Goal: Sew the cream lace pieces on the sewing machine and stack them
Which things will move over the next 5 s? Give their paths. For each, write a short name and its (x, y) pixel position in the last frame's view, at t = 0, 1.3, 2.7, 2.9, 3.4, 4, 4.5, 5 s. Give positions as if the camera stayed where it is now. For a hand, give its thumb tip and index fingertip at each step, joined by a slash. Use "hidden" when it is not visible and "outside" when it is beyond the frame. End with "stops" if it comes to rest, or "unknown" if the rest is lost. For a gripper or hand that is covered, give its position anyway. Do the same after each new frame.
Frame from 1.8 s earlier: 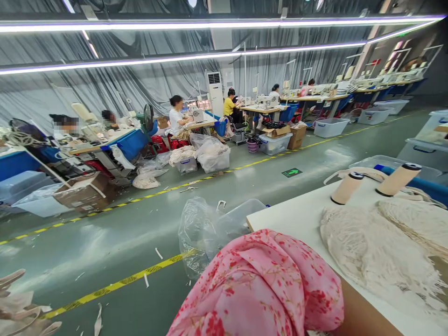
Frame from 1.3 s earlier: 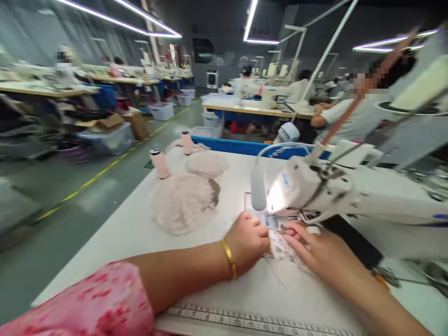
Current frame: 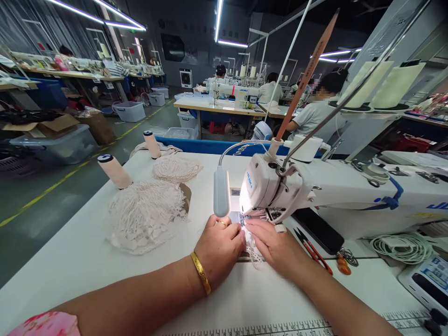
cream lace piece: (253, 247) (250, 226) (249, 230) (248, 227) (237, 221) (241, 231) (240, 228) (240, 226)
left hand: (242, 238)/(243, 238) (242, 231)/(243, 232) (239, 229)/(240, 236) (238, 227)/(237, 235) (229, 225)/(227, 226) (242, 244)/(242, 249) (240, 240)/(241, 243) (232, 246)/(239, 250)
right hand: (258, 234)/(244, 227) (256, 229)/(253, 236) (255, 236)/(247, 232) (254, 234)/(247, 225) (257, 236)/(247, 229) (261, 239)/(249, 241) (260, 235)/(248, 234) (258, 240)/(251, 247)

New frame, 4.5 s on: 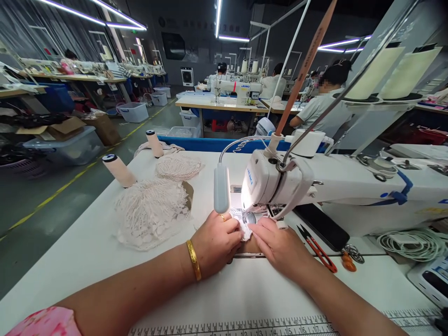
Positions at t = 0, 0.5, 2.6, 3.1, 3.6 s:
left hand: (241, 236)/(243, 240) (233, 242)/(240, 246) unknown
right hand: (262, 231)/(250, 231) (260, 236)/(253, 243) (253, 236)/(246, 230) (254, 236)/(246, 231) (256, 240)/(246, 234)

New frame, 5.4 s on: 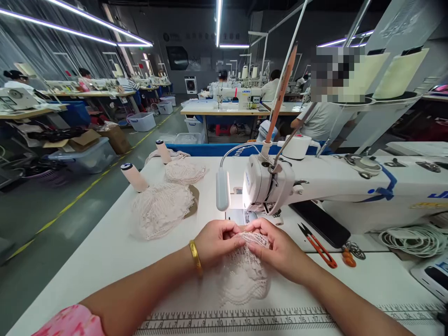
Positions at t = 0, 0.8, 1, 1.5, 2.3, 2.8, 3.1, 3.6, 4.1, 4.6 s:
cream lace piece: (245, 269) (248, 267) (248, 267) (255, 264) (250, 267) (244, 300) (246, 272) (247, 260) (251, 253) (255, 248)
left hand: (249, 241)/(238, 243) (241, 238)/(250, 244) (242, 238)/(248, 248) (249, 242)/(258, 237) (245, 241)/(247, 246) (257, 277)/(251, 281) (238, 240)/(236, 242) (242, 235)/(244, 241) (246, 240)/(249, 233) (250, 244)/(251, 227)
right hand: (248, 243)/(246, 233) (251, 242)/(249, 239) (252, 242)/(251, 243) (252, 239)/(253, 245) (247, 239)/(251, 242) (251, 267)/(259, 275) (250, 235)/(252, 243) (253, 233)/(245, 232) (261, 229)/(249, 226) (263, 226)/(251, 221)

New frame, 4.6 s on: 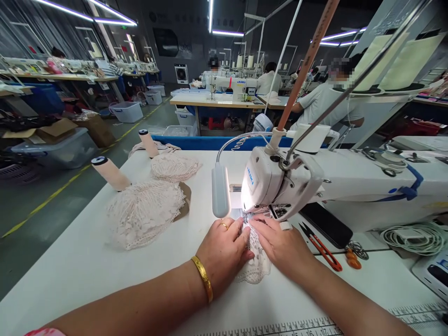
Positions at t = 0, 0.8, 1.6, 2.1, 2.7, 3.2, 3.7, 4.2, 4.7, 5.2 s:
cream lace piece: (255, 254) (248, 247) (247, 225) (248, 236) (247, 228) (249, 223) (249, 219) (247, 224) (248, 226) (245, 221)
left hand: (249, 250)/(251, 230) (246, 269)/(247, 251) (243, 233)/(239, 239) (243, 249)/(251, 256) (243, 236)/(249, 244) (245, 231)/(250, 238) (249, 233)/(251, 241) (247, 234)/(250, 230) (245, 247)/(251, 255) (241, 235)/(246, 240)
right hand: (263, 229)/(249, 223) (257, 252)/(250, 239) (260, 223)/(257, 232) (256, 254)/(259, 262) (260, 240)/(257, 249) (253, 240)/(249, 230) (265, 236)/(253, 243) (266, 228)/(253, 230) (266, 243)/(255, 252) (270, 237)/(253, 237)

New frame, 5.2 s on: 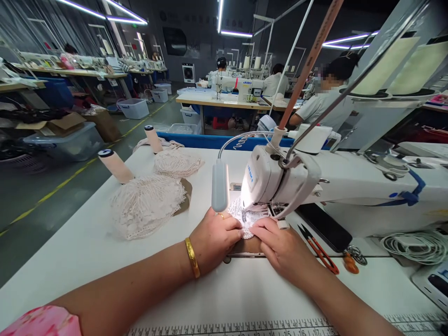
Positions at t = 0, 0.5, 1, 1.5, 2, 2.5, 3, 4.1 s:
cream lace piece: (244, 219) (241, 213) (239, 207) (239, 206) (243, 246) (250, 248) (247, 237) (240, 214)
left hand: (239, 233)/(244, 238) (237, 234)/(245, 238) (238, 224)/(242, 230) (238, 225)/(242, 222) (235, 228)/(236, 236) (244, 242)/(246, 245) (241, 231)/(242, 234) (240, 232)/(244, 236)
right hand: (268, 237)/(250, 235) (266, 238)/(250, 238) (265, 233)/(247, 224) (264, 229)/(249, 218) (261, 239)/(248, 245) (263, 239)/(247, 243) (268, 235)/(250, 231) (265, 234)/(247, 227)

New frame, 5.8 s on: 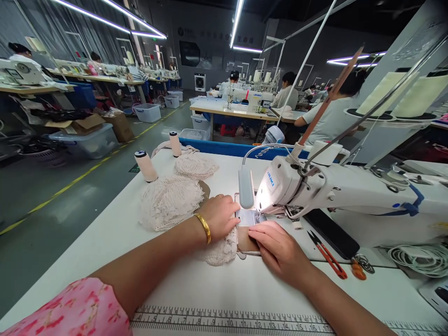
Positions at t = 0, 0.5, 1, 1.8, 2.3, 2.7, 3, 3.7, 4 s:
cream lace piece: (223, 245) (243, 247) (245, 245) (250, 245) (252, 246) (251, 246) (253, 242) (258, 234) (258, 235)
right hand: (262, 241)/(248, 236) (256, 247)/(253, 223) (262, 237)/(264, 237) (264, 231)/(262, 233) (266, 234)/(265, 240) (264, 231)/(265, 240) (263, 229)/(266, 237) (268, 234)/(264, 243) (270, 233)/(260, 234)

